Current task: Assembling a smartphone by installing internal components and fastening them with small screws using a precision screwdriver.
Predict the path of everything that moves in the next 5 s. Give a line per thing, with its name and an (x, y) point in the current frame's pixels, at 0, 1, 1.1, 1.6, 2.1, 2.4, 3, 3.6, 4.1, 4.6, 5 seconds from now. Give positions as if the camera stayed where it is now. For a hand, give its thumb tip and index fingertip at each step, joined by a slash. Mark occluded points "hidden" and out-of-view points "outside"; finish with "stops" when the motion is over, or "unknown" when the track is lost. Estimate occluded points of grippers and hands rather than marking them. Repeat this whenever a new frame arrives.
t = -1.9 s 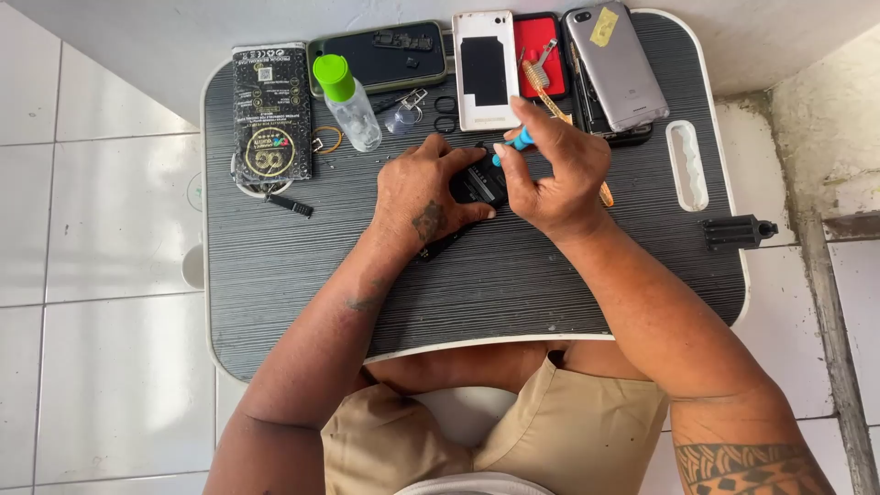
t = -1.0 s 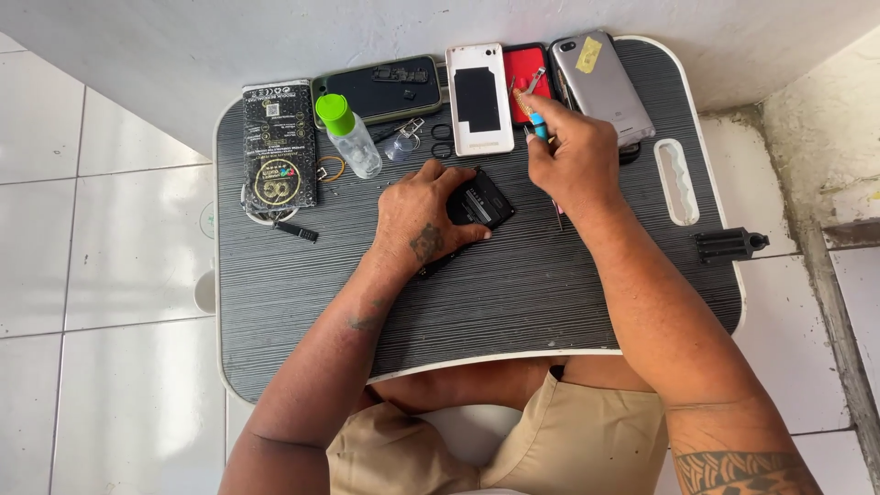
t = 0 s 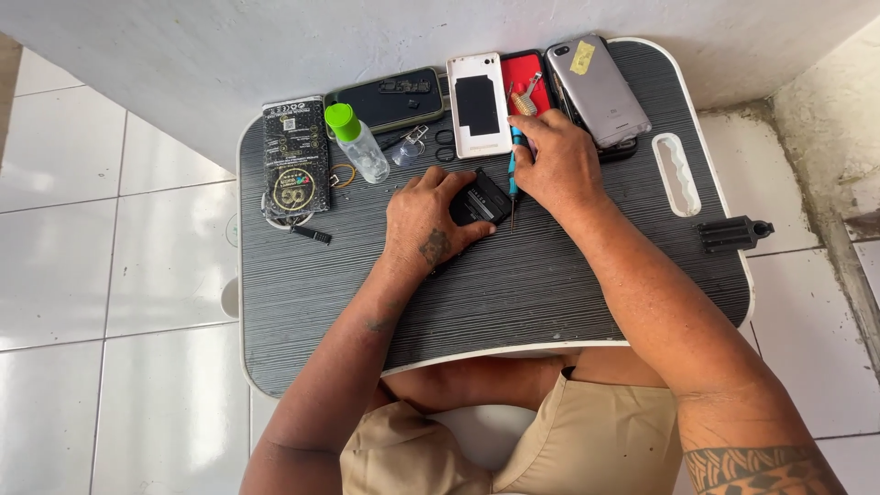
black smartphone body: (466, 213) (473, 217) (472, 216) (468, 215) (462, 211) (458, 205) (470, 189) (472, 159) (476, 157) (486, 151) (484, 157)
left hand: (492, 229)/(470, 177) (489, 236)/(474, 192) (488, 238)/(474, 192) (478, 246)/(456, 168) (475, 240)/(448, 156) (469, 232)/(432, 154) (483, 220)/(445, 140) (439, 181)/(383, 126) (439, 186)/(410, 148) (444, 184)/(413, 148) (438, 178)/(419, 151)
right hand: (519, 151)/(509, 120) (514, 150)/(507, 119) (515, 147)/(503, 122) (500, 157)/(490, 133) (491, 157)/(479, 134) (492, 158)/(478, 123) (495, 173)/(486, 104) (508, 145)/(516, 85) (514, 140)/(523, 85) (527, 140)/(542, 92) (525, 151)/(535, 110)

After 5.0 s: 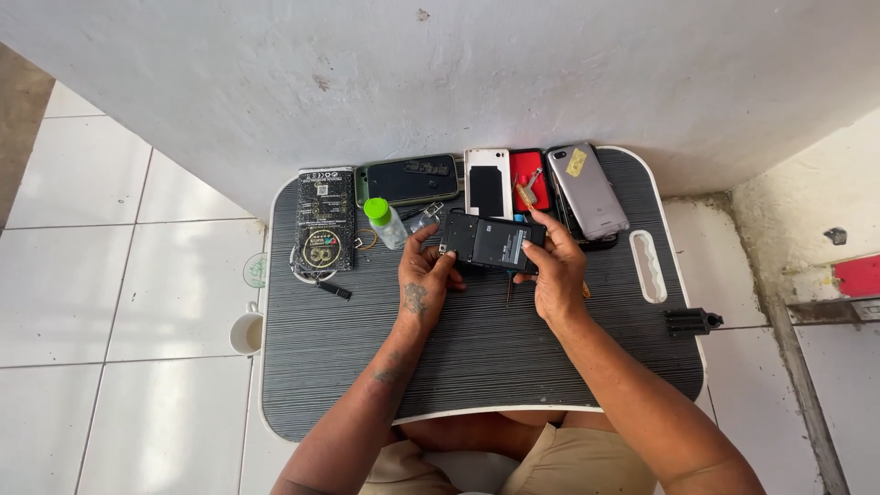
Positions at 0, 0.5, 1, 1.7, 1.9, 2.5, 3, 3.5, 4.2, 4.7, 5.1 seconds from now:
black smartphone body: (491, 242) (484, 263) (481, 276) stops
left hand: (450, 254)/(434, 228) (442, 248)/(428, 226) (450, 247)/(436, 226) (457, 277)/(446, 243) (462, 278)/(447, 242) (459, 283)/(452, 246) (459, 285)/(452, 246) (459, 285)/(454, 246) (466, 291)/(453, 241) stops
right hand: (526, 244)/(537, 211) (510, 287)/(520, 255) (493, 307)/(509, 260) (494, 307)/(506, 261) (490, 307)/(504, 260) (495, 306)/(504, 258) (494, 311)/(503, 258) (496, 313)/(507, 259) stops

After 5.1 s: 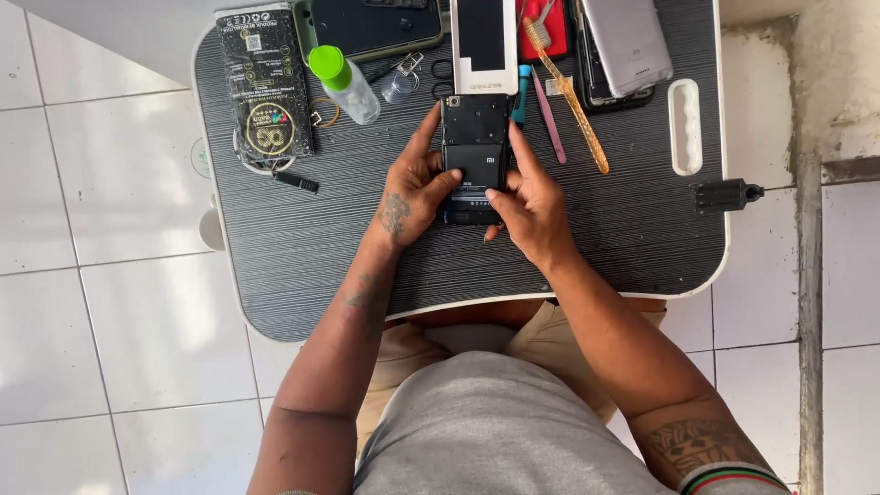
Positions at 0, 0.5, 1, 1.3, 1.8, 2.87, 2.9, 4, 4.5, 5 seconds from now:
black smartphone body: (474, 158) (467, 162) (454, 168) (450, 176) (449, 171) (450, 169) stops
white phone back cover: (484, 37) (484, 37) (484, 37) (484, 37) (483, 32) (505, 88) (504, 88) (510, 107) (490, 135) (484, 142)
left hand: (461, 173)/(441, 105) (450, 170)/(431, 109) (439, 175)/(410, 112) (434, 183)/(404, 120) (435, 176)/(404, 114) (434, 173)/(402, 113) (434, 173)/(402, 113) (438, 172)/(402, 111) (436, 174)/(399, 111) (436, 168)/(391, 108)
right hand: (493, 194)/(514, 124) (501, 189)/(512, 127) (525, 126)/(522, 85) (502, 119)/(497, 97) (499, 106)/(500, 97) (573, 107)/(558, 109) (575, 107)/(559, 109) (574, 111)/(590, 77) (532, 146)/(535, 113) (532, 167)/(503, 157)

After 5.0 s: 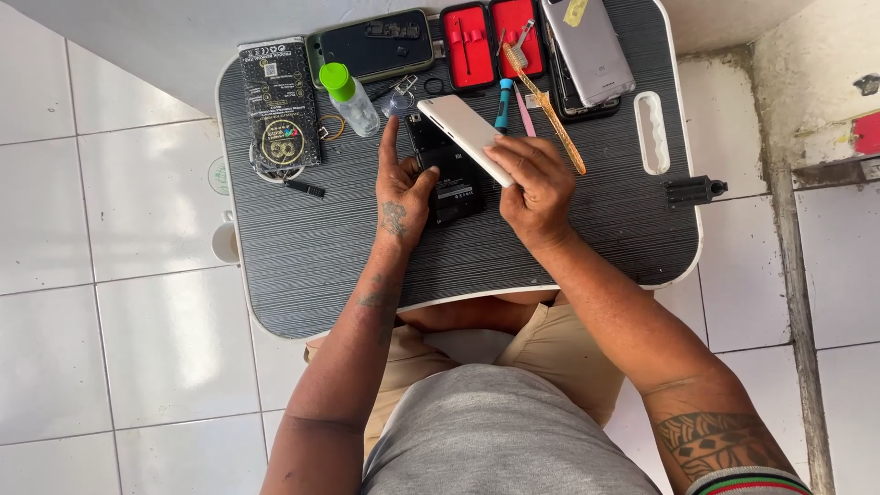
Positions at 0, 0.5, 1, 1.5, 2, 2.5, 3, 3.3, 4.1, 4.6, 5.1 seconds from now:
black smartphone body: (445, 168) (437, 173) (427, 165) (437, 161) (444, 165) (449, 167) (451, 183) (455, 187) (462, 216) (466, 217) (475, 185)
white phone back cover: (469, 139) (456, 161) (453, 159) (443, 161) (446, 164) (450, 167) (451, 184) (455, 188) (463, 217) (467, 219) (476, 187)
left hand: (430, 171)/(389, 119) (439, 165)/(412, 125) (421, 166)/(414, 140) (421, 157)/(414, 133) (424, 161)/(417, 131) (429, 163)/(425, 137) (404, 143)/(415, 158) (407, 142)/(414, 165) (449, 155)/(445, 180) (458, 155)/(450, 178) (478, 168)/(466, 194)
right hand: (512, 160)/(485, 150) (494, 199)/(459, 184) (479, 209)/(451, 197) (472, 216)/(450, 218) (488, 200)/(495, 155) (473, 192)/(476, 140) (479, 207)/(471, 155) (482, 210)/(469, 160) (475, 158)/(470, 171) (468, 155)/(470, 181) (478, 147)/(472, 166)

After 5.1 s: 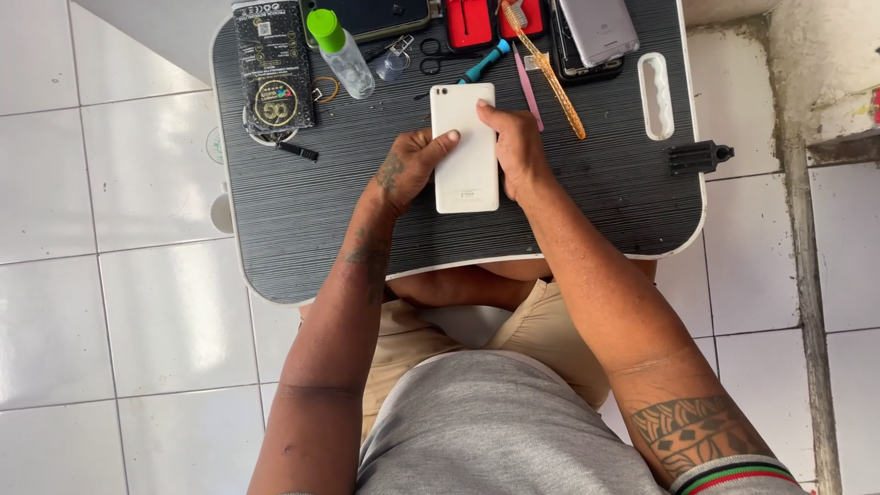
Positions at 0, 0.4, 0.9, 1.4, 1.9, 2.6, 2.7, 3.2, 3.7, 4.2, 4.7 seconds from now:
black smartphone body: (465, 147) (447, 122) (451, 91) (439, 99) (467, 125) (450, 122) (450, 119) (448, 106) (436, 100) (444, 114) (468, 112)
white phone back cover: (465, 147) (447, 122) (451, 91) (439, 99) (467, 125) (450, 122) (450, 119) (448, 106) (436, 100) (444, 112) (471, 100)
left hand: (467, 128)/(456, 157) (441, 99)/(446, 128) (438, 109)/(446, 140) (423, 91)/(439, 123) (448, 123)/(453, 152) (408, 91)/(427, 108) (408, 90)/(427, 107) (442, 119)/(435, 142) (433, 112)/(424, 138) (439, 111)/(445, 137) (419, 108)/(388, 77)
right hand: (467, 104)/(462, 127) (460, 128)/(462, 157) (462, 117)/(465, 150) (462, 133)/(472, 168) (464, 109)/(461, 121) (465, 143)/(460, 102) (468, 146)/(464, 97) (467, 137)/(479, 83) (466, 177)/(453, 124) (468, 148)/(457, 128) (506, 130)/(502, 111)

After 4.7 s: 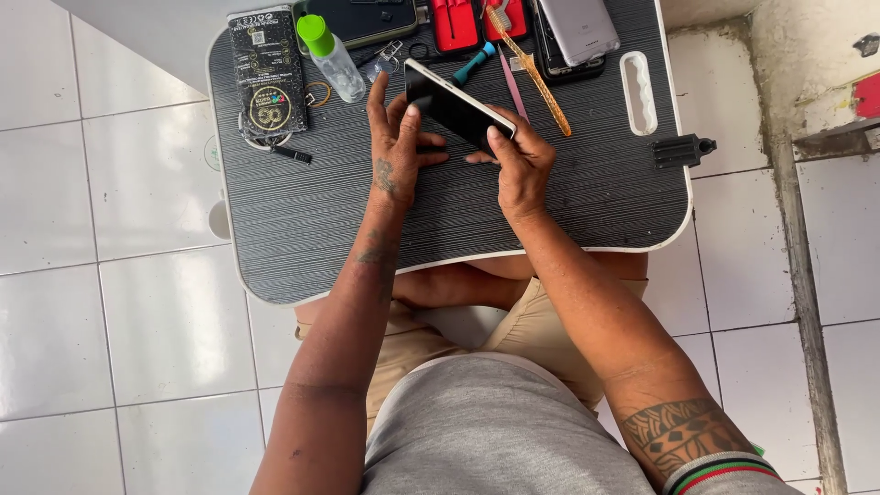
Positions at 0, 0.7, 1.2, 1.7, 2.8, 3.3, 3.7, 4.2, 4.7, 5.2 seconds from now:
black smartphone body: (458, 110) (456, 139) (454, 139) (456, 125) outside outside outside outside stops
left hand: (411, 107)/(380, 78) (425, 115)/(426, 131) (423, 113)/(418, 133) (395, 99)/(412, 109) (416, 110)/(393, 80) (425, 118)/(399, 80) stops
right hand: (495, 126)/(490, 108) (509, 108)/(490, 112) (506, 102)/(489, 112) (509, 120)/(503, 109) outside outside outside outside (526, 20)/outside (530, 30)/outside

